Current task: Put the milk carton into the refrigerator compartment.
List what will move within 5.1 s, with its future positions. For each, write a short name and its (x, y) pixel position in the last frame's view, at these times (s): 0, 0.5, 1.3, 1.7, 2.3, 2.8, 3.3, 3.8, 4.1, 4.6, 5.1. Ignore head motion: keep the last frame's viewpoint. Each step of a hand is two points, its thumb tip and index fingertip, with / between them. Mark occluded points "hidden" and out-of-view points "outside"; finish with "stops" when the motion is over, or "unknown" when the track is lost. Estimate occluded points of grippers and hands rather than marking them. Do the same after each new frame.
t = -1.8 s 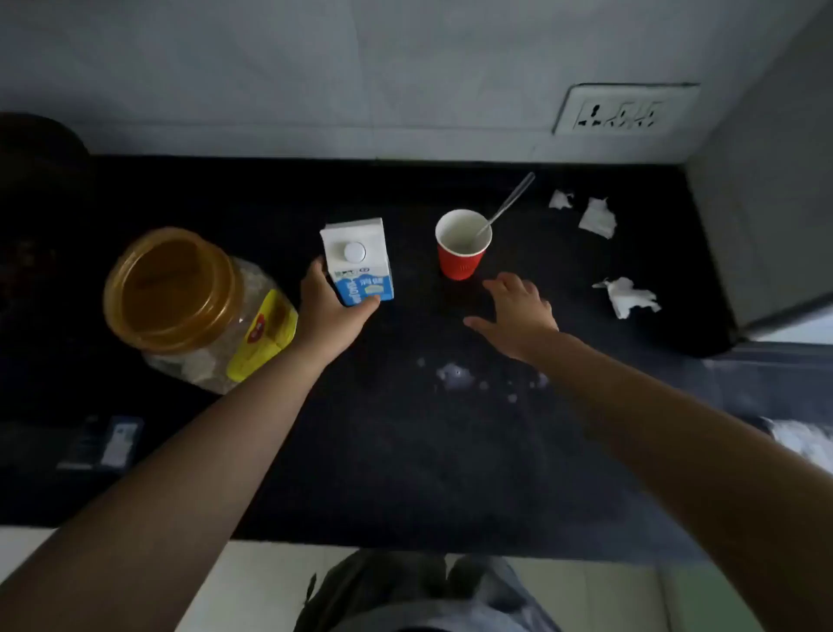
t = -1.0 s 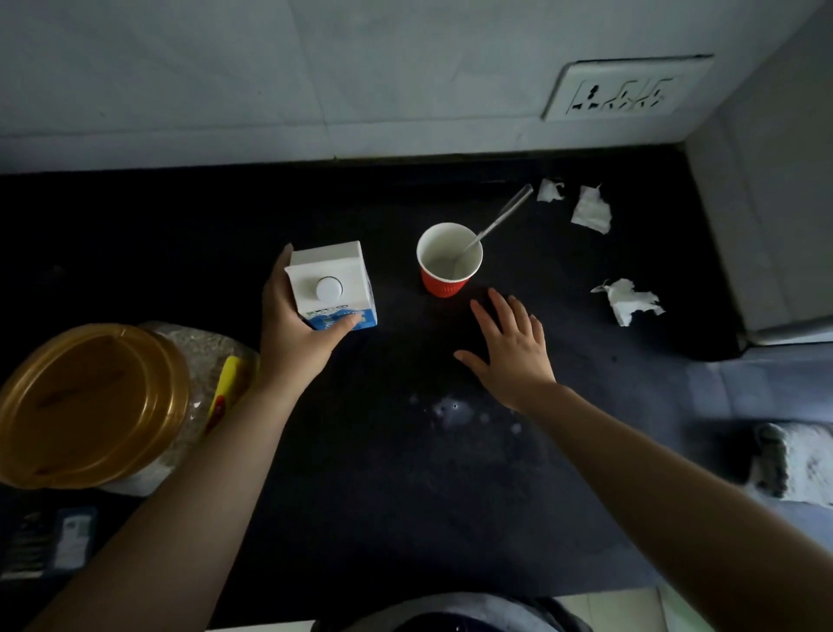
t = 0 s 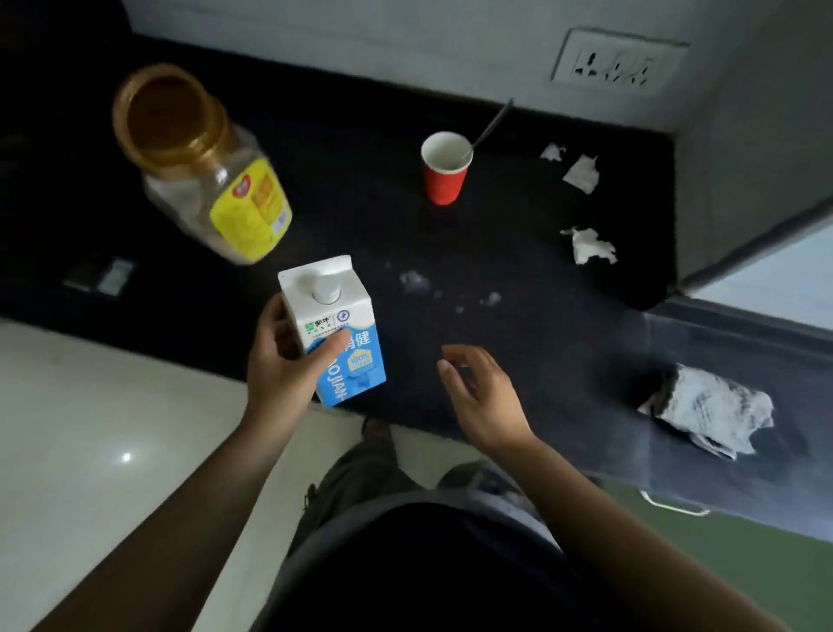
blue and white milk carton: (335, 332) outside outside outside hidden hidden hidden hidden hidden hidden hidden
left hand: (343, 338)/(305, 297) outside outside unknown
right hand: (441, 361)/(440, 348) (456, 604)/(443, 572) outside outside unknown

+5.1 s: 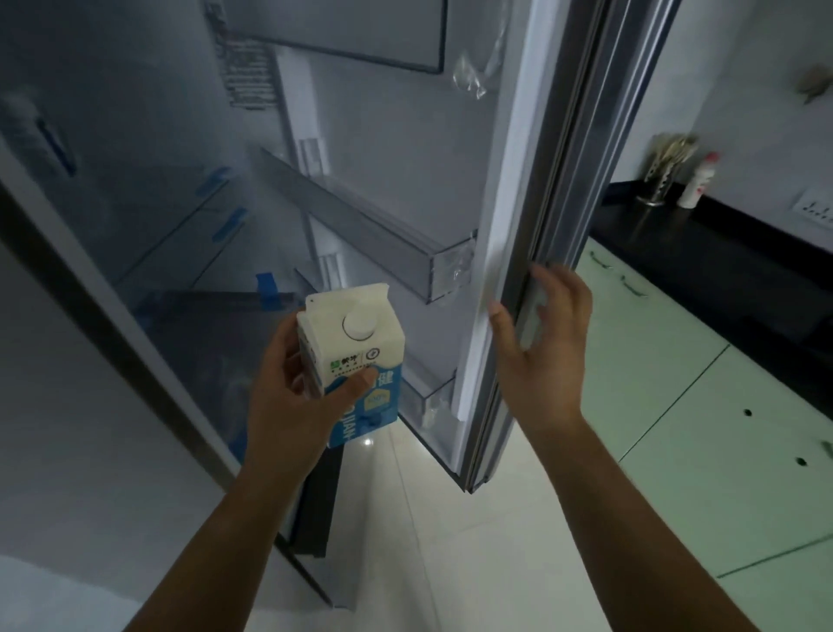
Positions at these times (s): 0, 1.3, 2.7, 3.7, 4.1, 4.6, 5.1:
blue and white milk carton: (355, 364) (451, 220) (121, 236) outside outside (4, 228) (4, 228)
gray refrigerator door: (436, 195) (469, 121) (346, 142) stops
left hand: (365, 384)/(325, 316) (475, 212)/(435, 180) (177, 204)/(64, 194) (18, 201)/outside (42, 189)/outside (331, 130)/(310, 94) (464, 158)/(457, 151)
right hand: (496, 300)/(533, 264) (539, 174)/(549, 163) (205, 210)/(187, 189) (154, 214)/(144, 216) (187, 184)/(184, 189) (368, 122)/(365, 109) (528, 142)/(530, 149)

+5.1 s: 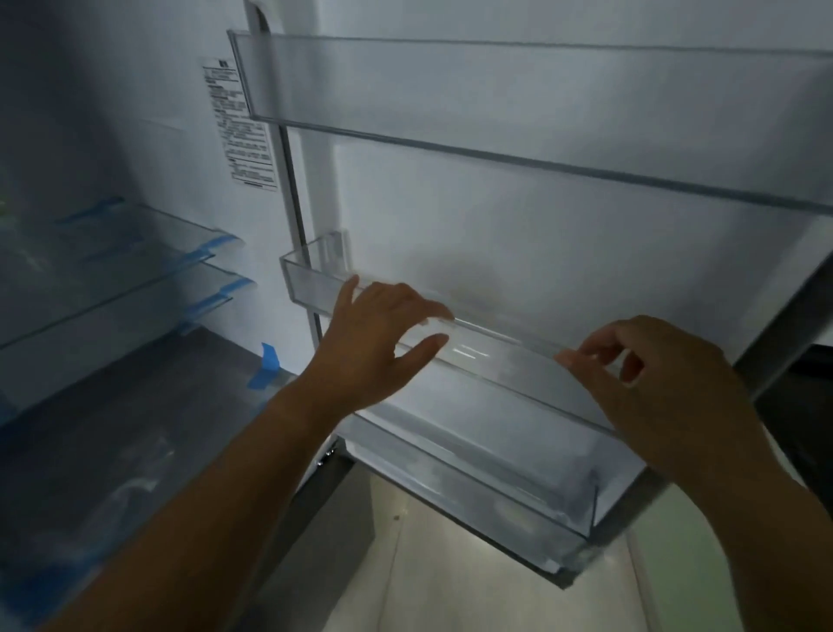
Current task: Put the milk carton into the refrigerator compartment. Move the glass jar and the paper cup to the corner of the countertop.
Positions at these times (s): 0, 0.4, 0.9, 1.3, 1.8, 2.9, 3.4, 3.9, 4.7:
gray refrigerator door: (534, 248) (504, 249) (491, 280) (467, 320) (250, 340) outside outside hidden hidden
left hand: (446, 334)/(452, 311) (480, 382)/(473, 329) (371, 456)/(369, 370) outside/(171, 484) outside outside unknown
right hand: (561, 355)/(579, 357) (603, 413)/(598, 387) (546, 612)/(554, 517) outside unknown

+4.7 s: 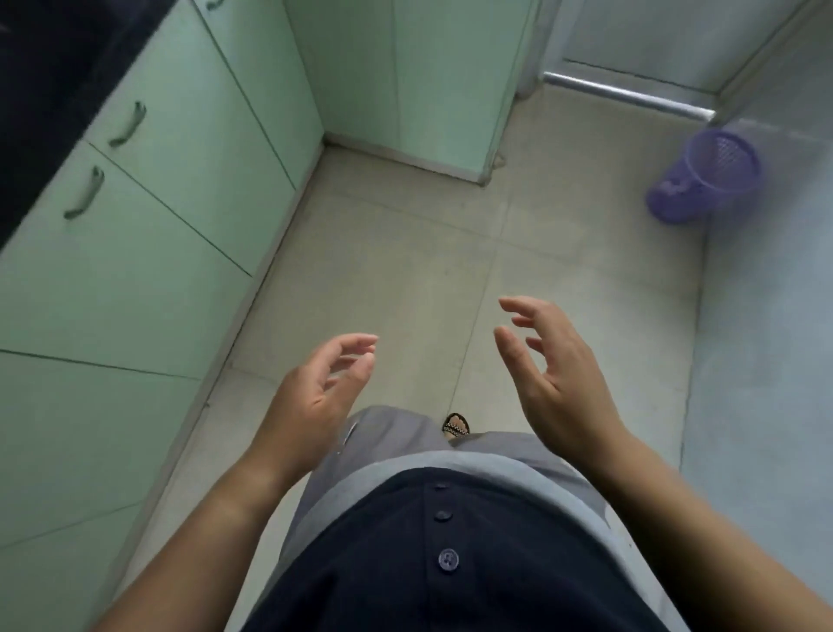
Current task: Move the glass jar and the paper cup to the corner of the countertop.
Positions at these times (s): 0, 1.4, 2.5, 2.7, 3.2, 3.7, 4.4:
left hand: (368, 360)/(382, 342) outside outside outside outside outside outside
right hand: (503, 329)/(494, 300) outside outside outside outside outside outside

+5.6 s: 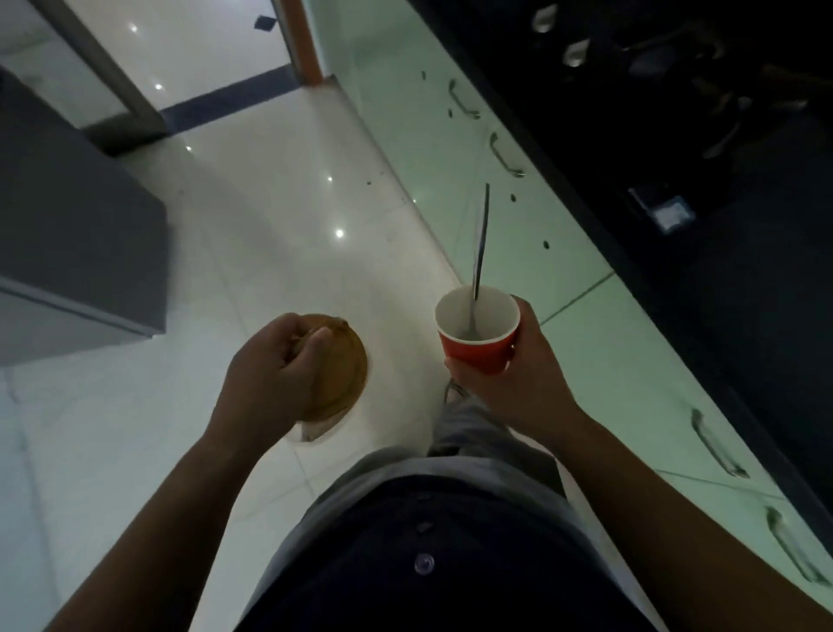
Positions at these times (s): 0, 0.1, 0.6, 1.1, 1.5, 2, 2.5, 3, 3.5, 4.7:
clear jar with gold lid and yellow label: (329, 375) (310, 360) (254, 184) (205, 30) outside outside outside outside outside outside
red paper cup: (478, 330) (449, 307) (358, 94) outside outside outside outside outside outside outside
metal spoon: (480, 254) (441, 231) (333, 1) outside outside outside outside outside outside outside
left hand: (326, 325)/(328, 333) (289, 300)/(291, 308) (224, 83)/(226, 97) outside outside outside outside outside outside outside
right hand: (442, 364)/(485, 297) (412, 337)/(448, 271) (325, 97)/(348, 43) outside outside outside outside outside outside outside

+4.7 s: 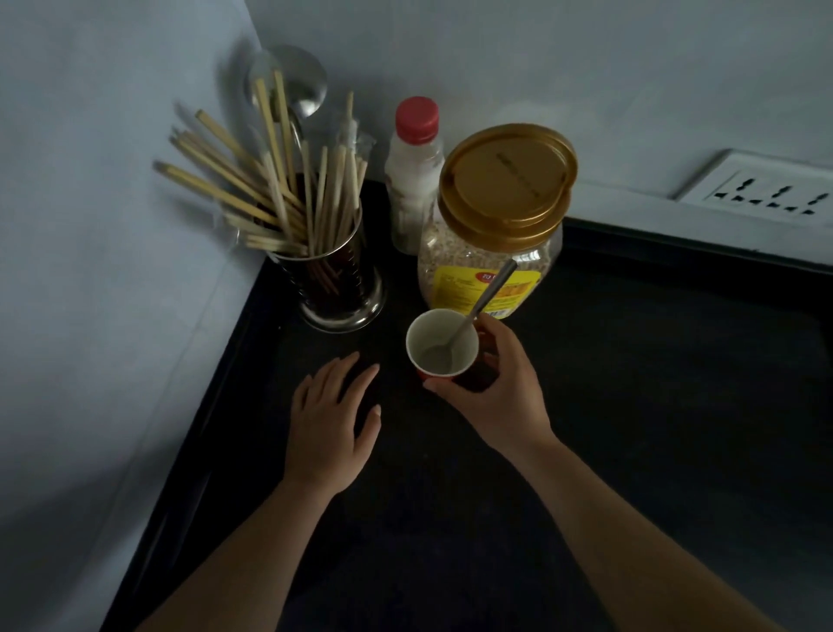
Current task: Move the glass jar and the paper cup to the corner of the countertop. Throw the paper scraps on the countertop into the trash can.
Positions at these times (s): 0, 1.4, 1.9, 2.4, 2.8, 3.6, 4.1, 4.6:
metal spoon: (480, 305) (340, 197) hidden hidden hidden hidden hidden hidden
left hand: (374, 406)/(371, 368) (332, 422)/(331, 379) (353, 428)/(348, 388) outside unknown
right hand: (426, 381)/(469, 313) (331, 213)/(339, 210) (453, 363)/(473, 329) outside unknown

